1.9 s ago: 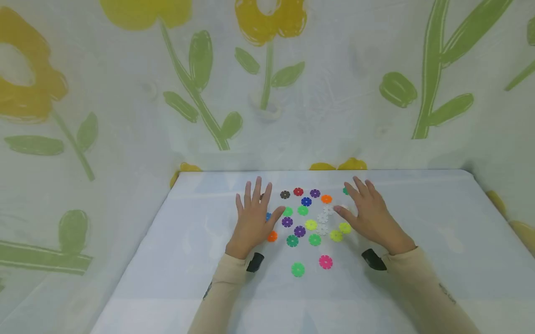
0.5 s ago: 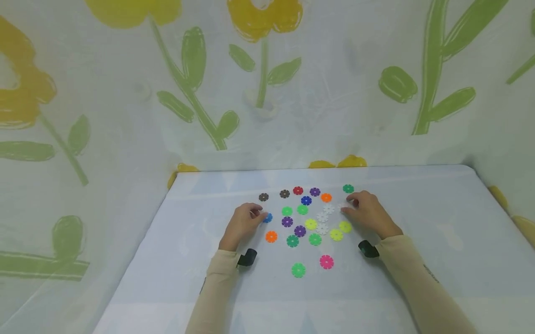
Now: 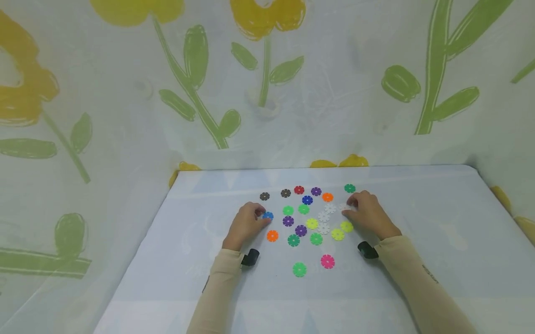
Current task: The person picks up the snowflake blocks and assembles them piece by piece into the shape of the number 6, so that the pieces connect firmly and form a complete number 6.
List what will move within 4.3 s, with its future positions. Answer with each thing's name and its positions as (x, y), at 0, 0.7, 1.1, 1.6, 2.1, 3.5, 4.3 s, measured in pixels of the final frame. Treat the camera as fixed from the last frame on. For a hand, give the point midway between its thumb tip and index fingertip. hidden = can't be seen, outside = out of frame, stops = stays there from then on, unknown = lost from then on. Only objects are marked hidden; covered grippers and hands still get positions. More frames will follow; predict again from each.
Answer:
light blue snowflake block: (268, 216) (269, 218) (275, 218) (289, 217) (293, 217) (299, 224) (300, 233)
white snowflake block: (344, 208) (341, 208) (332, 207) (319, 211) (311, 213) (305, 220) (305, 225)
left hand: (266, 218) (267, 219) (272, 217) (286, 216) (291, 216) (298, 223) (304, 228)
right hand: (345, 210) (341, 210) (331, 209) (320, 211) (311, 216) (306, 221) (307, 228)

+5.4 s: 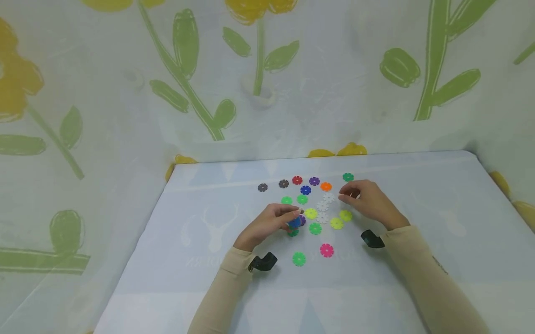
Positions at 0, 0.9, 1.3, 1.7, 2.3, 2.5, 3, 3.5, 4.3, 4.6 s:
yellow snowflake block: (346, 216) (346, 216) (336, 202) (316, 192) (307, 201) (306, 202) (305, 203) (302, 208) (300, 211) (299, 211)
right hand: (339, 199) (345, 218) (335, 203) (316, 191) (306, 200) (304, 201) (303, 202) (301, 206) (311, 196) (323, 178)

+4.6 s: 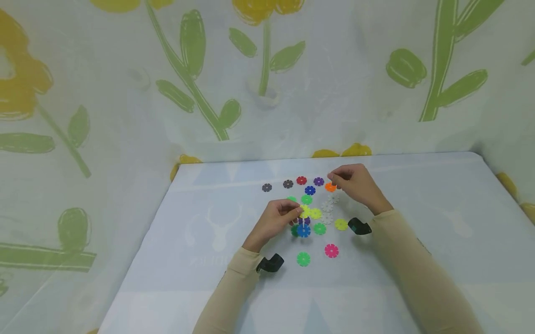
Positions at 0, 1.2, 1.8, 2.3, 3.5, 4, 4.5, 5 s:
orange snowflake block: (330, 187) (332, 191) (322, 195) (315, 203) (308, 209) stops
right hand: (328, 179) (331, 189) (323, 194) (314, 204) (308, 211) (309, 207) stops

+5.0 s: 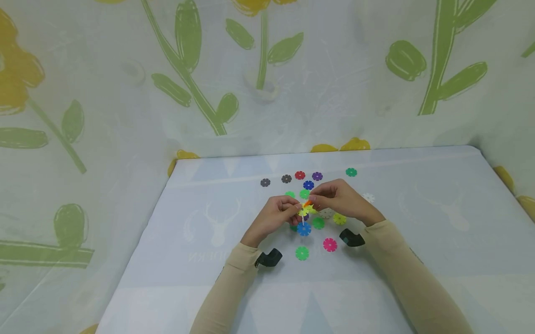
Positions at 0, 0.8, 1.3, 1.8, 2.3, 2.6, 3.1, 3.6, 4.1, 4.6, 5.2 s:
light blue snowflake block: (304, 228) (313, 235) (315, 236) (310, 237) (309, 238) stops
white snowflake block: (303, 221) (309, 227) (310, 230) (306, 230) stops
yellow snowflake block: (303, 212) (305, 217) (306, 220) (302, 221) stops
orange snowflake block: (308, 204) (307, 211) stops
teal green snowflake block: (351, 172) (351, 172) (351, 172) (351, 172) (351, 172) (350, 172) (353, 171) (335, 181) (317, 197) (311, 203) (310, 205)
right hand: (308, 200) (305, 206) (307, 209) (328, 185) (356, 163) (353, 167) (351, 173) (335, 178) (317, 194) (311, 200) (309, 204)

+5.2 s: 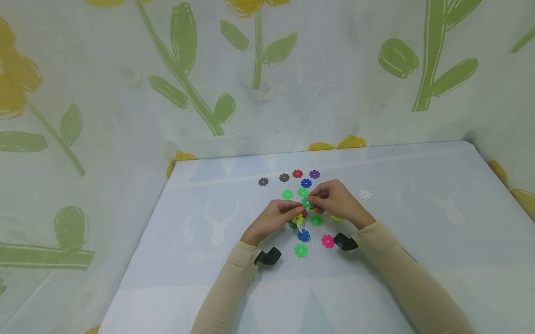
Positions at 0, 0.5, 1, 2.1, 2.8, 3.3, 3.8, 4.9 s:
light blue snowflake block: (303, 236) (300, 237) (303, 243) (308, 241) (309, 242) (310, 243) stops
white snowflake block: (300, 228) (299, 230) (299, 236) (303, 235) (304, 236) (304, 237) stops
yellow snowflake block: (298, 219) (298, 220) (295, 226) (296, 226) (297, 228) (297, 229) stops
orange snowflake block: (302, 212) (300, 214) (298, 217) (297, 217) (297, 219) stops
teal green snowflake block: (307, 202) (305, 204) (302, 210) (298, 207) (299, 209) (299, 211) stops
purple snowflake block: (314, 173) (314, 173) (314, 173) (314, 173) (316, 178) (310, 195) (307, 202) (303, 207)
right hand: (307, 202) (304, 203) (299, 206) (314, 171) (313, 176) (309, 194) (307, 203) (304, 208)

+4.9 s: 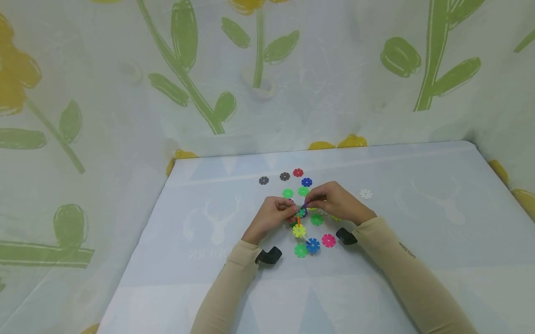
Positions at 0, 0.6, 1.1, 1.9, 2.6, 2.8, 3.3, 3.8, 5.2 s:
teal green snowflake block: (301, 212) (301, 212) (298, 216) (298, 216) (297, 216) (297, 216) (298, 217) (297, 217) (294, 221)
white snowflake block: (324, 209) (324, 209) (324, 209) (324, 209) (321, 206) (316, 203) (310, 200) (309, 201) (304, 207)
right hand: (305, 207) (305, 206) (307, 201) (321, 210) (319, 207) (315, 201) (309, 198) (308, 199) (301, 204)

